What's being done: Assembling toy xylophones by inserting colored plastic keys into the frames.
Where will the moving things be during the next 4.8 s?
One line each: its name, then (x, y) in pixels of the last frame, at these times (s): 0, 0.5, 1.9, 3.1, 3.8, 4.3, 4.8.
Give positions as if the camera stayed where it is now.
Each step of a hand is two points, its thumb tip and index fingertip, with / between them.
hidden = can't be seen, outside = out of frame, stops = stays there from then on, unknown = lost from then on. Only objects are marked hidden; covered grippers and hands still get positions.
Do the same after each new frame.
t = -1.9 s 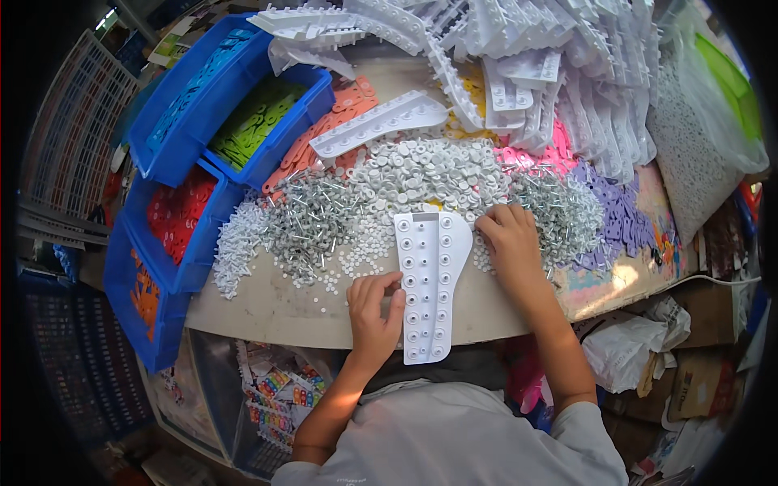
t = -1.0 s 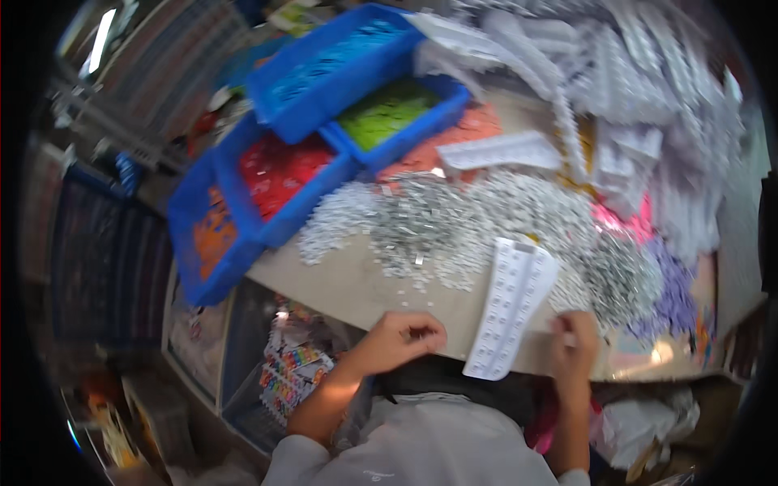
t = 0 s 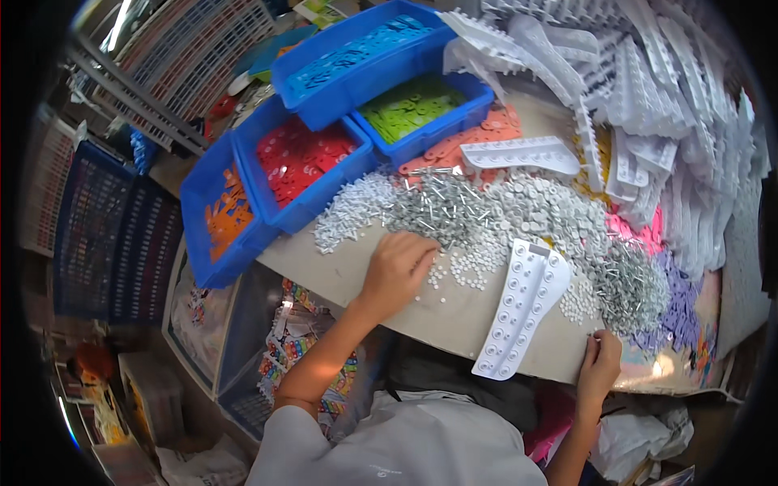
left hand: (436, 260)/(437, 252) (454, 242)/(451, 231) (512, 246)/(511, 237) (513, 263)/(517, 256) (527, 272)/(534, 269) (526, 267)/(531, 267) (527, 261)/(533, 251)
right hand: (596, 340)/(602, 336) (579, 337)/(582, 326) (548, 270)/(549, 255) (699, 381)/(705, 368) (609, 319)/(614, 310) (602, 300)/(603, 294) (602, 304)/(604, 297)

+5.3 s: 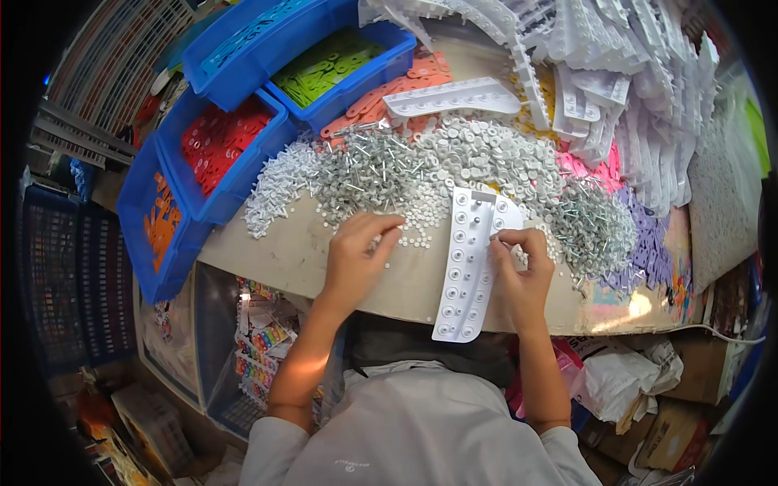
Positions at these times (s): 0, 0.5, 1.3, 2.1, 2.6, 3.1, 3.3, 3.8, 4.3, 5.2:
left hand: (390, 229)/(393, 221) (382, 218)/(386, 211) (456, 246)/(460, 234) (413, 241)/(409, 231) (372, 227)/(366, 221) (363, 226)/(359, 224) (380, 233)/(378, 229) (463, 293)/(470, 285) (466, 298)/(472, 289) (424, 240)/(423, 232)
right hand: (498, 245)/(504, 241) (489, 241)/(491, 237) (572, 258)/(575, 254) (504, 279)/(508, 274) (477, 283)/(479, 275) (576, 272)/(579, 269) (575, 275)/(579, 272) (573, 277)/(577, 275) (482, 320)/(492, 308) (496, 303)/(492, 290)

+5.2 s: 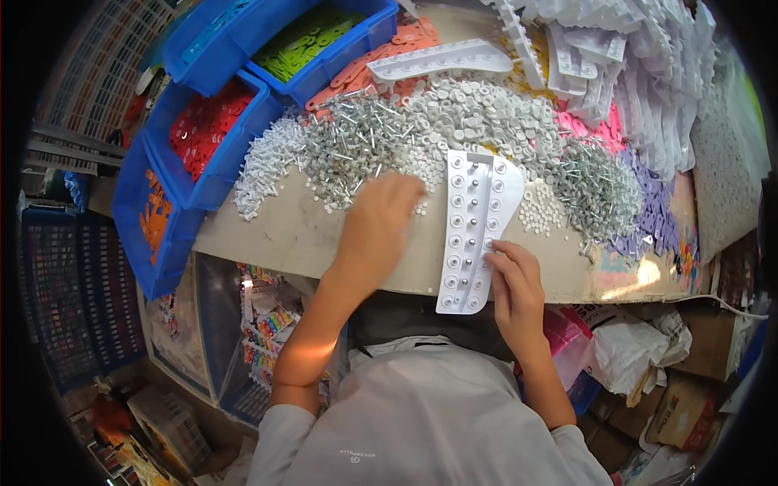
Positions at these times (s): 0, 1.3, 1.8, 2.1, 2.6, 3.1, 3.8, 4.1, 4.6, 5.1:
left hand: (418, 208)/(416, 200) (432, 163)/(425, 156) (441, 175)/(439, 172) (435, 167)/(430, 166) (408, 135)/(419, 139) (462, 157)/(464, 146) (461, 162)/(461, 152) (458, 176)/(465, 163) (459, 167)/(457, 159) (424, 151)/(427, 144)
right hand: (499, 271)/(494, 258) (532, 198)/(538, 194) (529, 184)/(533, 176) (516, 185)/(517, 178) (508, 174)/(511, 170) stops

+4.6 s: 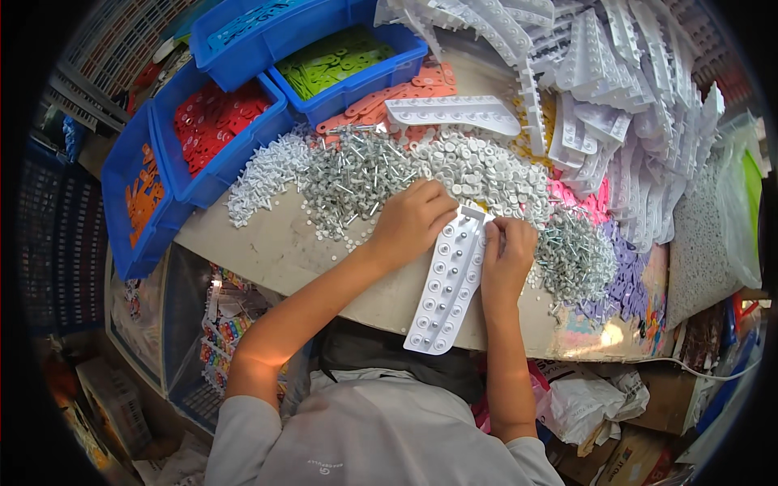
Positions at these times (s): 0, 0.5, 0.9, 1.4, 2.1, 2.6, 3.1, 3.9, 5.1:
left hand: (451, 217)/(451, 209) (422, 196)/(426, 190) (436, 199)/(437, 193) (437, 202)/(440, 192) (448, 235)/(451, 228) (450, 231)/(450, 226) (428, 204)/(425, 198) (429, 210)/(430, 204) (446, 249)/(445, 245)
right hand: (493, 226)/(497, 227) (491, 227)/(496, 225) (541, 238)/(543, 234) (523, 240)/(524, 233) (490, 245)/(494, 239) (486, 246)/(490, 242) (493, 249)/(498, 245) (514, 249)/(516, 240) (482, 264)/(486, 257)

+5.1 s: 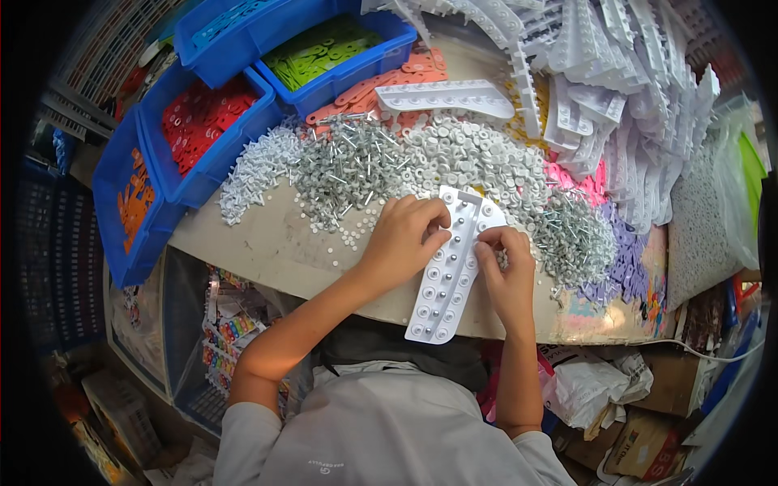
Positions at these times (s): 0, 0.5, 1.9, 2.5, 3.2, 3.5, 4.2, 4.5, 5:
left hand: (444, 236)/(442, 232) (421, 213)/(419, 208) (421, 265)/(420, 259) (443, 256)/(437, 249) (428, 190)/(433, 185) (425, 182)/(428, 179) (438, 276)/(435, 270) (437, 277)/(434, 269) (417, 185)/(412, 186)
right hand: (480, 250)/(485, 243) (478, 250)/(480, 242) (530, 241)/(531, 240) (476, 264)/(481, 259) (483, 264)/(484, 258) (523, 232)/(524, 225) (491, 268)/(491, 262) (472, 283)/(472, 276) (471, 284)/(469, 275)

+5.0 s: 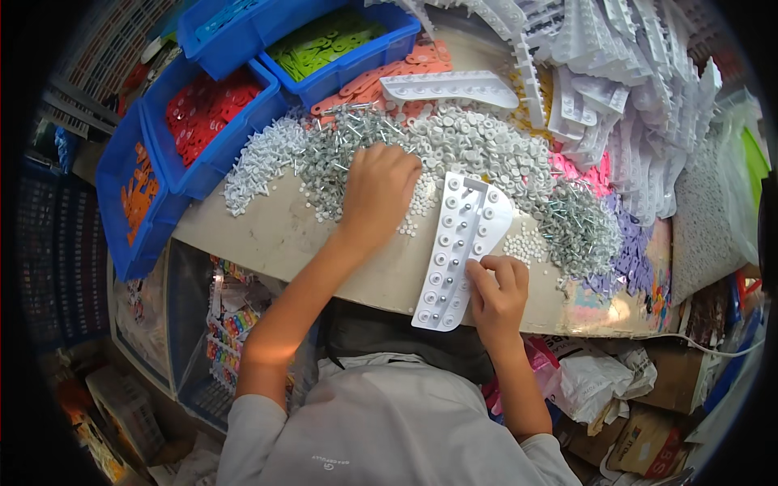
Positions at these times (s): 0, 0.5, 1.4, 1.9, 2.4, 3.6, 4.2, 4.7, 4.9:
left hand: (422, 174)/(417, 175) (409, 163)/(411, 164) (439, 281)/(435, 276) (433, 286)/(431, 278) (437, 186)/(435, 175) (430, 183)/(423, 179) (418, 191)/(416, 185) (433, 291)/(436, 285) (433, 290)/(434, 285)
right hand: (476, 274)/(474, 265) (519, 254)/(519, 250) (477, 287)/(481, 282) (465, 289)/(470, 282) (478, 286)/(478, 282) (538, 223)/(537, 218) (538, 238)/(539, 234) (475, 305)/(477, 299) (472, 299)/(473, 294)

